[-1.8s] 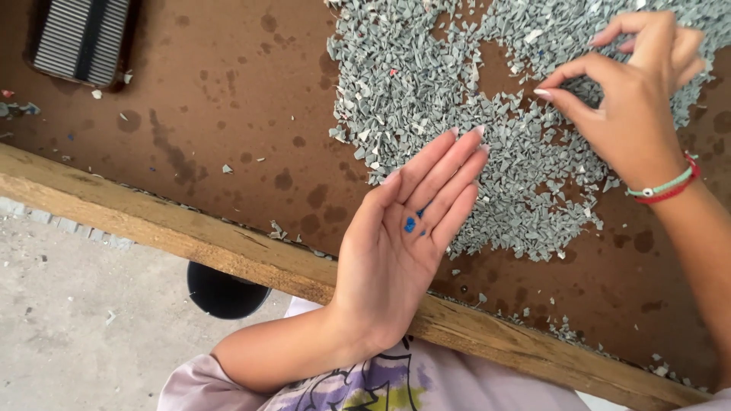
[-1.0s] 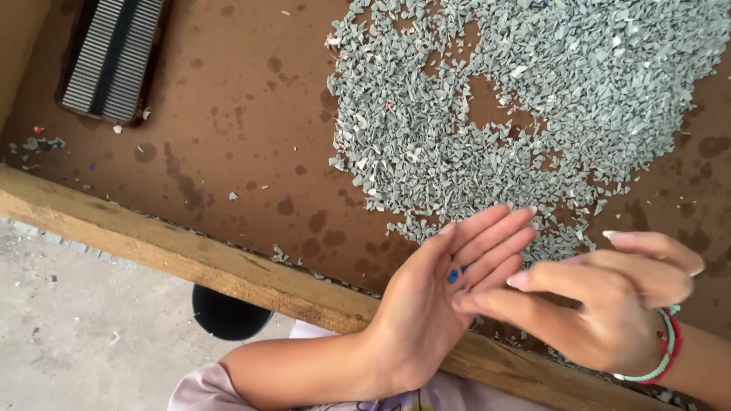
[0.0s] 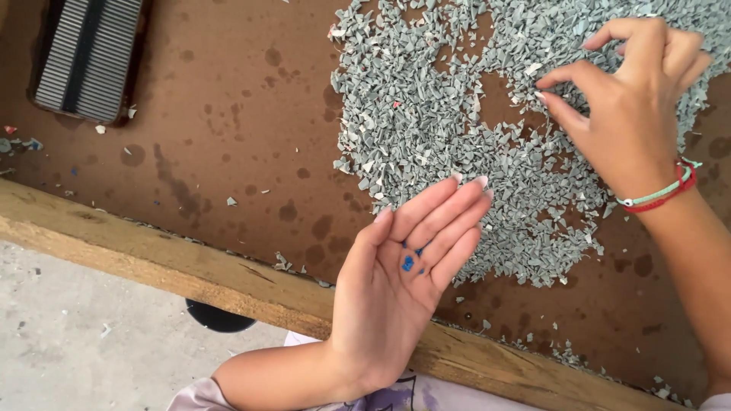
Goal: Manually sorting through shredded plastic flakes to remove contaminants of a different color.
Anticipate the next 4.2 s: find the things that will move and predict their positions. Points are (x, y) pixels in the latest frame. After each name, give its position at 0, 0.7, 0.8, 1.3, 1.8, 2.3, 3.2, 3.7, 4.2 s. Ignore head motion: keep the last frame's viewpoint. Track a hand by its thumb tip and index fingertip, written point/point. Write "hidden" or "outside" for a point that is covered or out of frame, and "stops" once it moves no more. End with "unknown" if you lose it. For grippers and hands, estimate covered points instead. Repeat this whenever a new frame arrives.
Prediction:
bunch of blue plastic flakes: (410, 261) (411, 261) (412, 261) (414, 262) (408, 257) (440, 269) (386, 257) (373, 243) (382, 250)
left hand: (389, 209)/(457, 181) (390, 212)/(455, 180) (391, 211)/(455, 179) (391, 212)/(457, 181) (389, 210)/(444, 172) (429, 218)/(483, 190) (369, 203)/(427, 164) (349, 197)/(402, 156) (356, 203)/(407, 165)
right hand: (535, 85)/(551, 88) (538, 100)/(554, 96) (537, 102)/(552, 98) (531, 106)/(550, 103) (542, 118)/(554, 107) (494, 249)/(491, 241) (640, 103)/(606, 119) (475, 205)/(464, 99) (453, 154)/(472, 40)

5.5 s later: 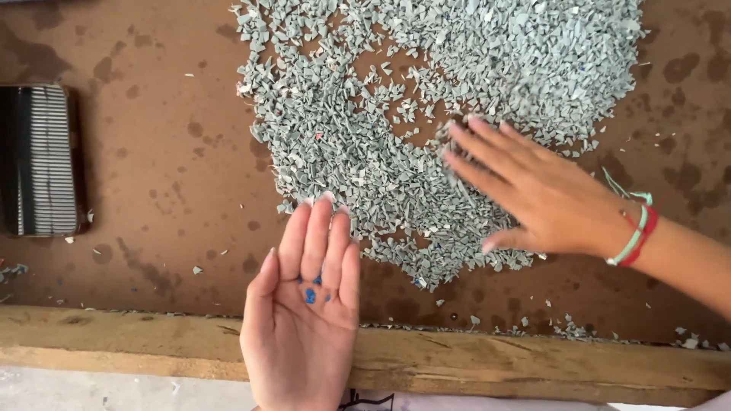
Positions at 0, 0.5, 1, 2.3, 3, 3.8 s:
right hand: (485, 250)/(445, 154) (472, 219)/(460, 104) (483, 280)/(443, 176) (465, 94)/(477, 91) (459, 94)/(473, 89) (459, 94)/(470, 86)

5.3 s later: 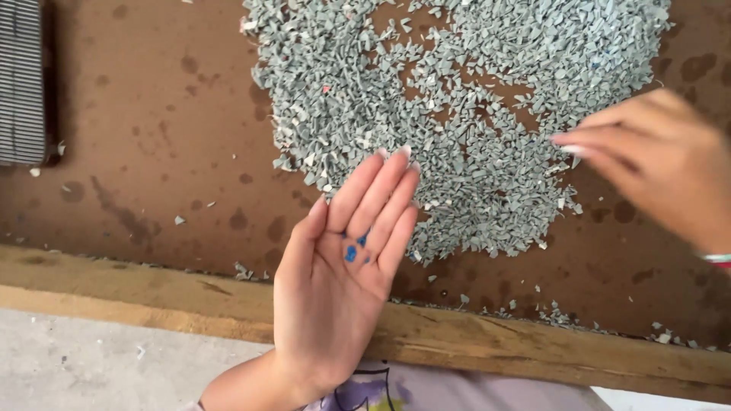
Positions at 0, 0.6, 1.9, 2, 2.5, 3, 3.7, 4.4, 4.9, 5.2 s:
bunch of blue plastic flakes: (353, 251) (356, 246) (351, 249) (365, 249) (469, 285) (359, 252) (318, 247) (320, 258) (325, 266) (321, 267)
left hand: (324, 203)/(380, 160) (323, 201)/(373, 160) (319, 203)/(371, 162) (340, 202)/(394, 158) (460, 228)/(524, 211) (340, 205)/(378, 152) (287, 208)/(330, 173) (287, 217)/(332, 192) (293, 227)/(344, 208) (291, 227)/(343, 209)
right hand: (581, 149)/(563, 137) (555, 138)/(558, 133) (559, 139)/(565, 129) (560, 147)/(568, 135) (524, 296)/(512, 283) (726, 186)/(652, 122) (466, 203)/(422, 104) (402, 189)/(371, 70) (443, 170)/(434, 57) (453, 142)/(438, 44)

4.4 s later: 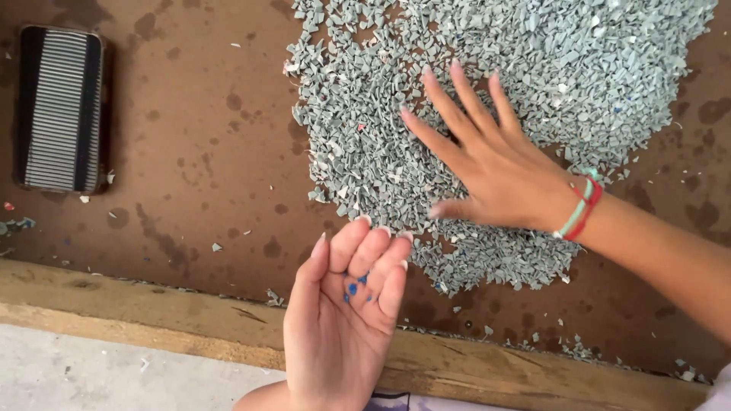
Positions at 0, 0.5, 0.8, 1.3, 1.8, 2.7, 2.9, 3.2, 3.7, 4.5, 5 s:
left hand: (323, 248)/(367, 225) (327, 256)/(377, 240) (326, 257)/(378, 242) (326, 253)/(378, 240) (325, 251)/(380, 239) (320, 246)/(375, 233) (320, 246)/(376, 233) (318, 246)/(374, 233) (320, 248)/(376, 237) stops
right hand: (433, 223)/(404, 111) (472, 205)/(462, 99) (483, 181)/(467, 88) (486, 146)/(490, 116) (495, 143)/(500, 117) (469, 111)/(470, 74) (465, 106)/(469, 83) (469, 89)/(468, 70) (458, 79)/(458, 45) (451, 35)/(455, 27) (448, 35)/(459, 28)

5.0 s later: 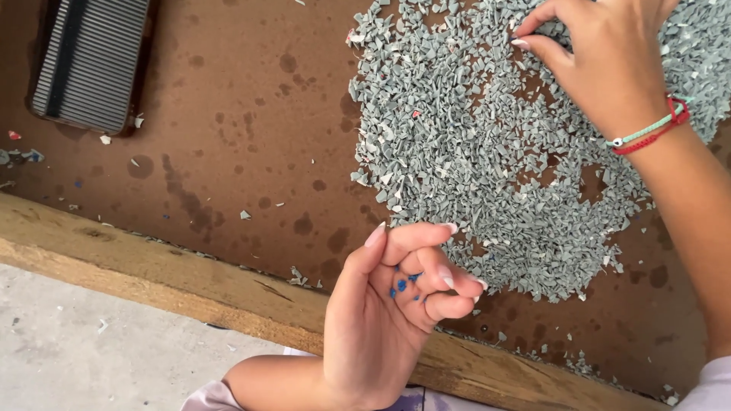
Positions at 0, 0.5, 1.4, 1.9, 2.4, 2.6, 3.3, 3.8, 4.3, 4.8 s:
bunch of blue plastic flakes: (402, 285) (403, 285) (403, 283) (402, 283) (403, 283) (401, 283) (405, 280) (409, 282) (407, 282) (502, 316)
left hand: (379, 235)/(448, 236) (381, 235)/(449, 232) (380, 232)/(450, 230) (381, 233)/(450, 230) (381, 234)/(449, 231) (380, 232)/(450, 230) (386, 229)/(451, 215) (389, 232)/(452, 212) (388, 230)/(449, 213) (503, 264)/(555, 250)
right hand: (516, 38)/(531, 33) (513, 38)/(532, 34) (513, 40)/(528, 30) (516, 32)/(532, 26) (521, 35)/(534, 25) (515, 35)/(529, 24) (528, 49)/(552, 41) (521, 34)/(533, 25) (514, 40)/(528, 33) (535, 314)/(560, 276)

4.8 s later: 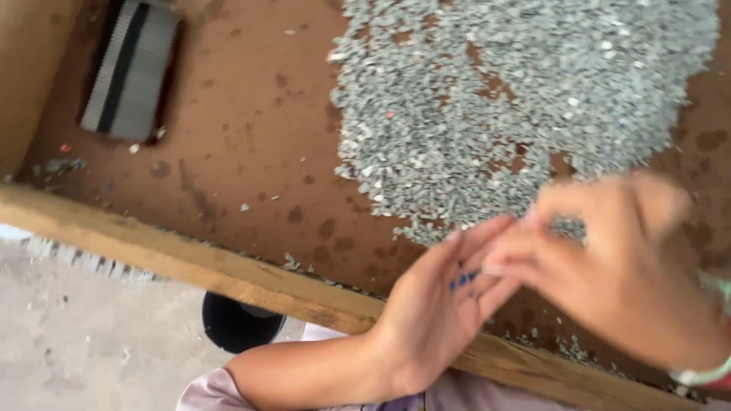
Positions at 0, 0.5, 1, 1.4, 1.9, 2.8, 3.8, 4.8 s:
bunch of blue plastic flakes: (463, 281) (495, 288) (386, 253) (382, 258) (375, 262) (378, 265) (377, 259) (376, 254)
pile of grey plastic flakes: (503, 114) (503, 114) (502, 129) (502, 132) (502, 134) (502, 133) (495, 132) (495, 132)
left hand: (457, 230)/(508, 219) (501, 239)/(553, 236) (365, 215)/(397, 189) (359, 222)/(392, 200) (352, 225)/(384, 209) (354, 224)/(388, 213) (355, 219)/(395, 208) (354, 215)/(393, 199)
right hand: (492, 277)/(511, 240) (572, 335)/(599, 334) (506, 207)/(500, 123) (519, 213)/(508, 119) (478, 225)/(455, 129) (510, 214)/(488, 135) (502, 94)/(515, 81) (505, 89)/(518, 82)

